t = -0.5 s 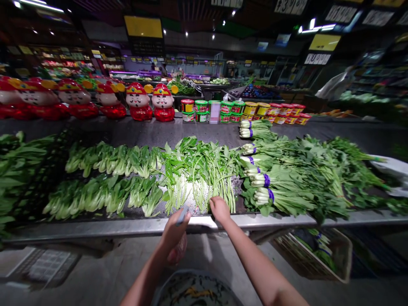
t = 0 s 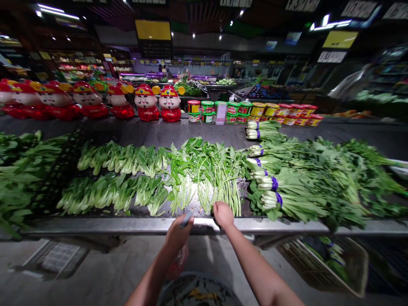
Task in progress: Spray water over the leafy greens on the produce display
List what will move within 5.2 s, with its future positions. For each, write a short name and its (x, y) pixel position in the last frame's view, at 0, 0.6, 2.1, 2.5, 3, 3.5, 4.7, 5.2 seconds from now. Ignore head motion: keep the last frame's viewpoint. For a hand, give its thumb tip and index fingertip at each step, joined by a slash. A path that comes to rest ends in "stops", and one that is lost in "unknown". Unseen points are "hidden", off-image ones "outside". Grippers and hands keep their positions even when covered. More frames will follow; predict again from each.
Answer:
pink translucent spray bottle: (179, 252) (183, 221) (165, 212) (153, 216) (154, 226) (154, 237) hidden (139, 218)
left hand: (192, 217)/(193, 223) (195, 189)/(195, 195) (175, 178)/(176, 181) (168, 183)/(170, 182) unknown

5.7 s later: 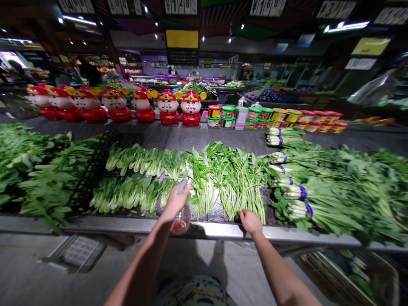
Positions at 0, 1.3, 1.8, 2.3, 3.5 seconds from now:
pink translucent spray bottle: (180, 215) hidden (159, 259) (151, 263) (146, 236)
right hand: (240, 210)/(242, 217) (219, 209)/(221, 213) (199, 208)/(201, 212) stops

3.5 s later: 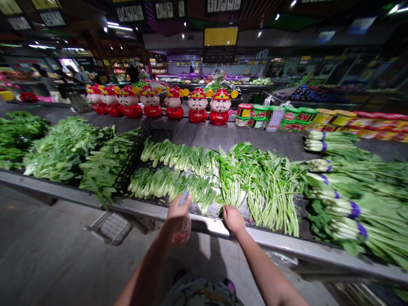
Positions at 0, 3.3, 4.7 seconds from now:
pink translucent spray bottle: (182, 224) (177, 222) (158, 210)
left hand: (191, 193)/(191, 197) (186, 194)/(186, 194) (169, 181)/(169, 188)
right hand: (225, 207)/(224, 212) (224, 207)/(224, 213) (199, 199)/(199, 201)

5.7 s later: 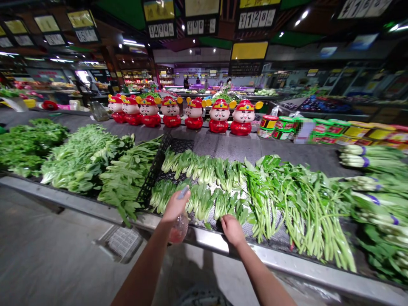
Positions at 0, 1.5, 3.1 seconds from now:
pink translucent spray bottle: (178, 224) (157, 215) (151, 250)
left hand: (190, 191)/(189, 198) (163, 185)/(164, 188) (162, 210)/(161, 220)

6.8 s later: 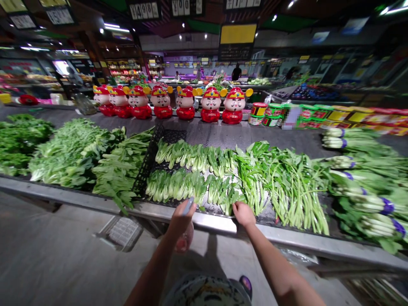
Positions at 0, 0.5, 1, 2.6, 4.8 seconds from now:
pink translucent spray bottle: (184, 233) (186, 249) (208, 248) (241, 242) (286, 263)
left hand: (193, 208)/(196, 206) (199, 215)/(196, 225) (218, 216)/(216, 225) (249, 215)/(248, 220) (291, 224)/(290, 234)
right hand: (233, 203)/(235, 209) (234, 204)/(235, 210) (255, 205)/(252, 208) (270, 211)/(268, 216) (312, 213)/(308, 219)

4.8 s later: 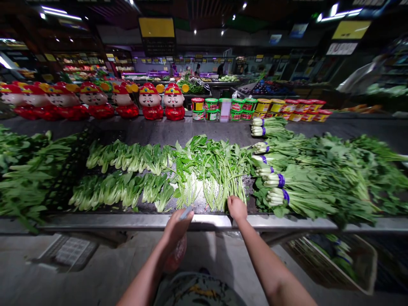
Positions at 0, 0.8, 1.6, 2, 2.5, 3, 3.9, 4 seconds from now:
pink translucent spray bottle: (177, 248) (186, 234) (189, 240) (195, 244) (205, 237) (207, 240) (222, 199) (223, 198)
left hand: (192, 211)/(191, 220) (197, 200)/(197, 205) (206, 208)/(207, 209) (210, 214)/(212, 214) (221, 213)/(222, 211) (227, 214)/(226, 219) (241, 175)/(238, 181) (241, 174)/(238, 180)
right hand: (229, 197)/(229, 202) (230, 197)/(229, 202) (230, 196)/(229, 202) (243, 196)/(241, 200) (250, 201)/(247, 204) (250, 200)/(247, 204) (246, 195)/(244, 197) (246, 195)/(244, 197)

